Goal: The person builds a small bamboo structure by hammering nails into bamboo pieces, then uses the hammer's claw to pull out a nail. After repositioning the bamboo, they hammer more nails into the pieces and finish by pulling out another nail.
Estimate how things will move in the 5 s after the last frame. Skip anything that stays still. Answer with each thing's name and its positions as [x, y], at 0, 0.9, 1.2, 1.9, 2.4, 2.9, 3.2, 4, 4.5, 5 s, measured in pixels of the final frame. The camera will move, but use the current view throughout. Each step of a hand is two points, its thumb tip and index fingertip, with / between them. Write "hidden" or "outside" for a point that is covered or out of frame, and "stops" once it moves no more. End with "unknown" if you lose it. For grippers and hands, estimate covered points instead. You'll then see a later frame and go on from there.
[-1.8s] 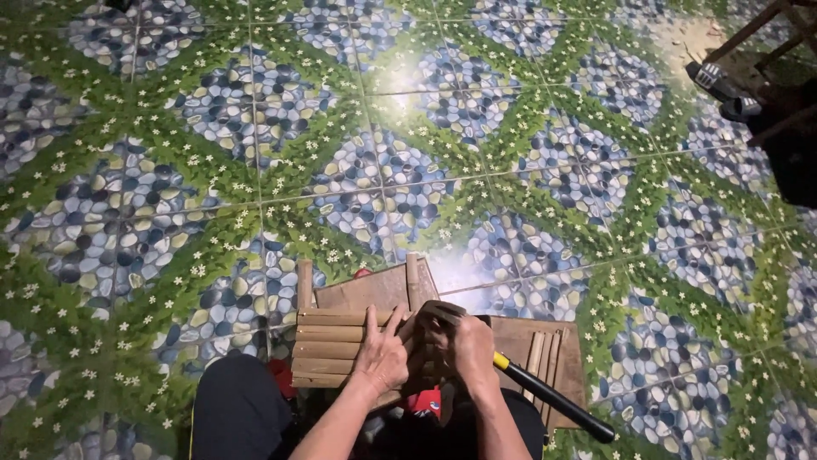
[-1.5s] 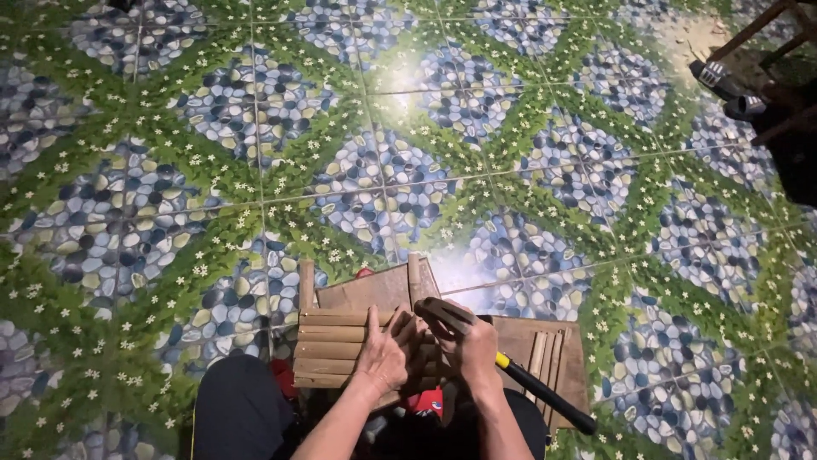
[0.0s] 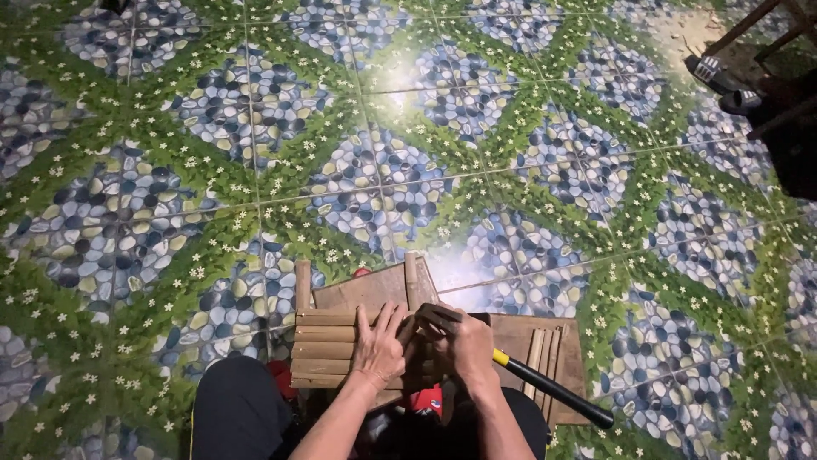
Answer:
left hand: [394, 352]/[401, 342] [402, 341]/[417, 314] [397, 350]/[414, 324] [397, 344]/[420, 315] [403, 341]/[418, 313] [395, 345]/[419, 318] [395, 354]/[403, 340] [391, 348]/[396, 346] [396, 342]/[411, 322] [391, 348]/[403, 333]
right hand: [444, 335]/[440, 308] [437, 326]/[443, 318] [438, 331]/[436, 319] [434, 334]/[441, 308] [442, 324]/[445, 315] [434, 331]/[441, 301] [447, 334]/[445, 305] [425, 318]/[433, 304] [443, 322]/[450, 316] [432, 326]/[443, 301]

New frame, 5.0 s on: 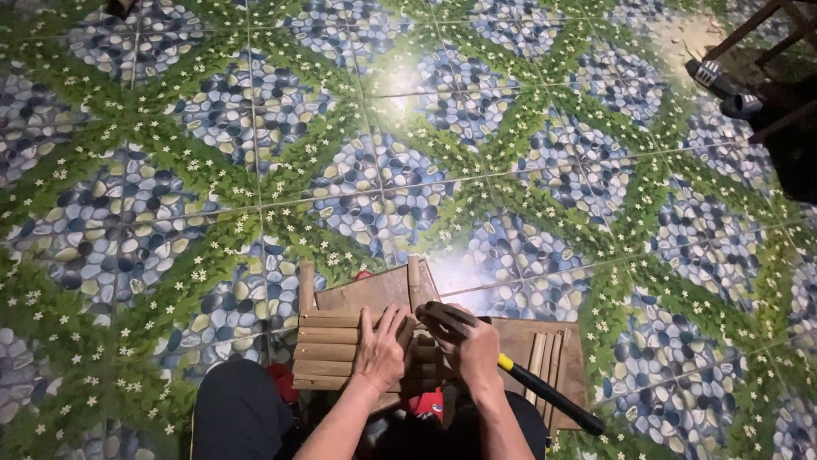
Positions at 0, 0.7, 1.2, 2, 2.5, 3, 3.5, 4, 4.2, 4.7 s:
claw hammer with yellow and black handle: [508, 364] [508, 362] [506, 361] [507, 364] [506, 366] [513, 370] [527, 417] [539, 459] outside [515, 453]
bamboo slat structure: [365, 344] [366, 344] [366, 344] [366, 344] [365, 345] [364, 345] [364, 349] [363, 348] [361, 352] [358, 363]
left hand: [392, 351]/[404, 336] [396, 347]/[402, 341] [402, 342]/[403, 339] [395, 347]/[402, 341] [391, 348]/[401, 328] [409, 368]/[406, 317] [404, 400]/[406, 321] [396, 401]/[393, 327] [392, 403]/[390, 324] [405, 408]/[383, 334]
right hand: [433, 328]/[444, 304] [449, 325]/[446, 318] [447, 324]/[441, 317] [439, 331]/[446, 311] [446, 326]/[441, 307] [435, 327]/[446, 307] [448, 357]/[462, 347] [458, 387]/[472, 383] [457, 400]/[476, 403] [443, 387]/[444, 367]

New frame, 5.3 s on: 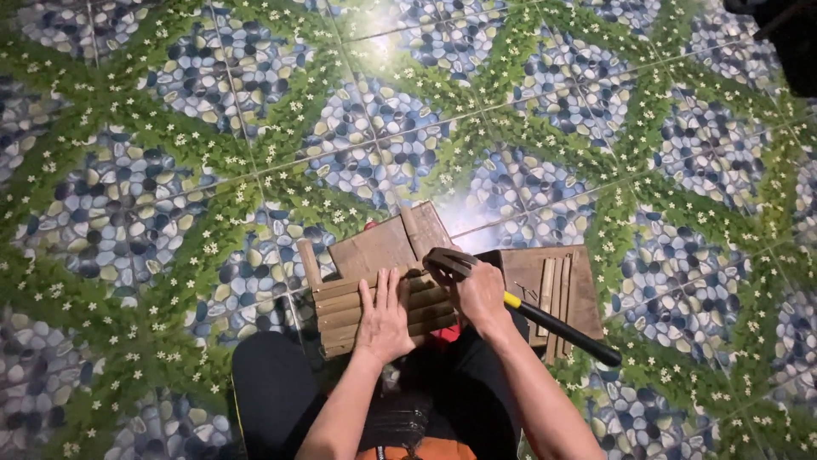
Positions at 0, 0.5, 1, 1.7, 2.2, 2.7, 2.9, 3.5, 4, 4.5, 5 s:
claw hammer with yellow and black handle: [513, 302] [514, 288] [511, 287] [508, 278] [510, 278] [508, 275] [506, 279] [509, 282] [448, 281] [345, 293] [353, 285]
left hand: [414, 328]/[403, 286] [421, 335]/[405, 283] [410, 333]/[406, 283] [419, 329]/[410, 283] [427, 334]/[409, 283] [419, 331]/[409, 281] [426, 331]/[409, 281] [415, 331]/[409, 281] [427, 326]/[411, 297] [334, 268]/[346, 268] [367, 278]/[365, 290]
right hand: [431, 272]/[450, 276] [439, 255]/[449, 262] [441, 259]/[447, 267] [426, 260]/[441, 268] [432, 260]/[442, 267] [439, 257]/[447, 267] [435, 259]/[442, 268] [447, 261]/[453, 270] [426, 263]/[415, 255] [362, 289]/[354, 268] [374, 309]/[389, 269]

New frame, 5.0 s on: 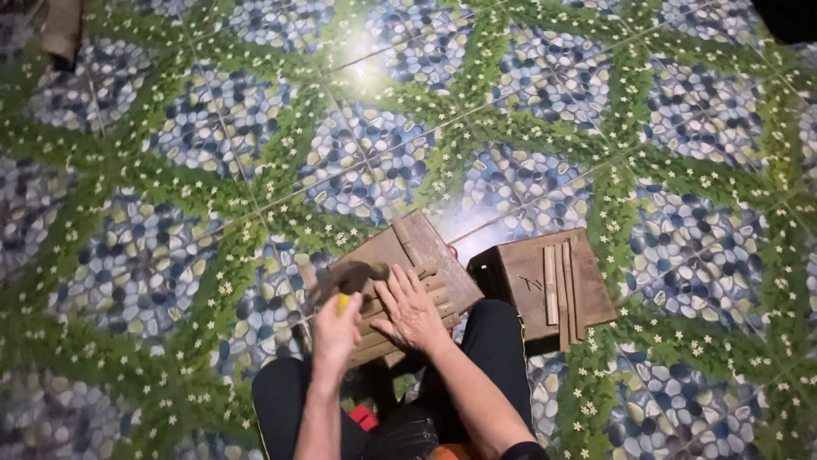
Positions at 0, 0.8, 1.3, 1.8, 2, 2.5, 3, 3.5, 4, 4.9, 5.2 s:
claw hammer with yellow and black handle: [343, 304] [382, 293] [378, 294] [387, 294] [387, 294] [390, 293] stops
left hand: [356, 295]/[356, 308] [393, 287]/[389, 302] [389, 292]/[383, 303] [399, 293]/[391, 306] [399, 293]/[390, 310] [402, 291]/[391, 314] [404, 289]/[388, 322] [406, 290]/[390, 316] stops
right hand: [367, 326]/[379, 285] [381, 322]/[376, 297] [379, 321]/[381, 308] [377, 317]/[376, 298] [378, 318]/[375, 292] [377, 316]/[379, 302] [382, 316]/[384, 308] [377, 316]/[378, 295] [378, 314]/[376, 293] [382, 313]/[376, 283] [380, 311]/[377, 295]

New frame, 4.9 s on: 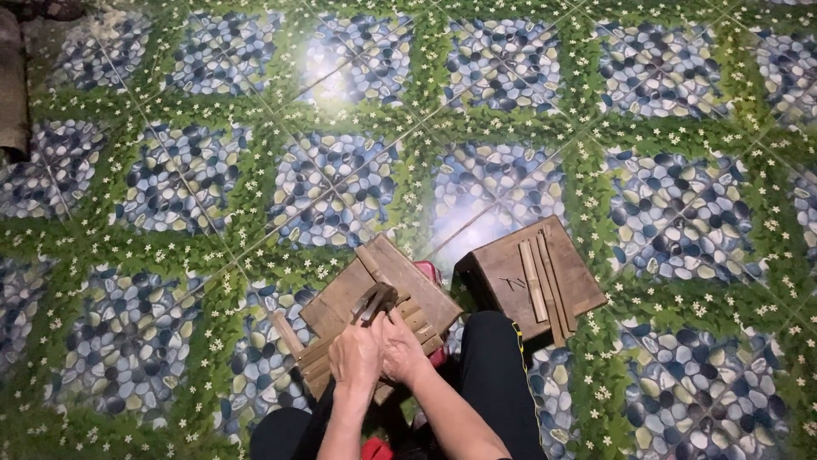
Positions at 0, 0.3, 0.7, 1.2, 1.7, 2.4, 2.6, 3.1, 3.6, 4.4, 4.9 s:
right hand: [371, 342]/[358, 314] [369, 340]/[364, 325] [368, 345]/[357, 318] [365, 344]/[356, 317] [370, 344]/[369, 330] [371, 348]/[364, 324] [372, 340]/[368, 323] [372, 343]/[371, 326] [372, 343]/[369, 325] [366, 345]/[364, 325] [370, 344]/[371, 335]

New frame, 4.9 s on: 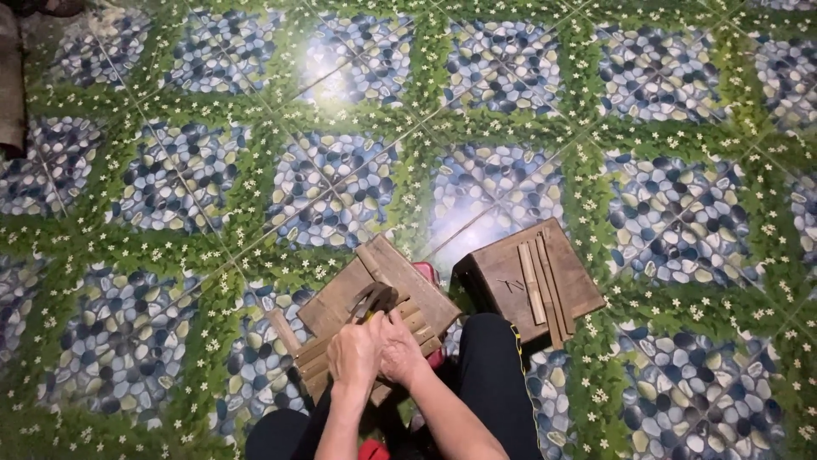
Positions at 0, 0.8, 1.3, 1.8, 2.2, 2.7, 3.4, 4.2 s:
left hand: [381, 313]/[374, 350] [375, 312]/[378, 320] [378, 311]/[374, 335] [377, 313]/[377, 325] [378, 311]/[375, 342] stops
right hand: [368, 343]/[369, 334] [367, 343]/[363, 323] [368, 338]/[364, 320] [368, 344]/[368, 334] [370, 345]/[366, 323] stops

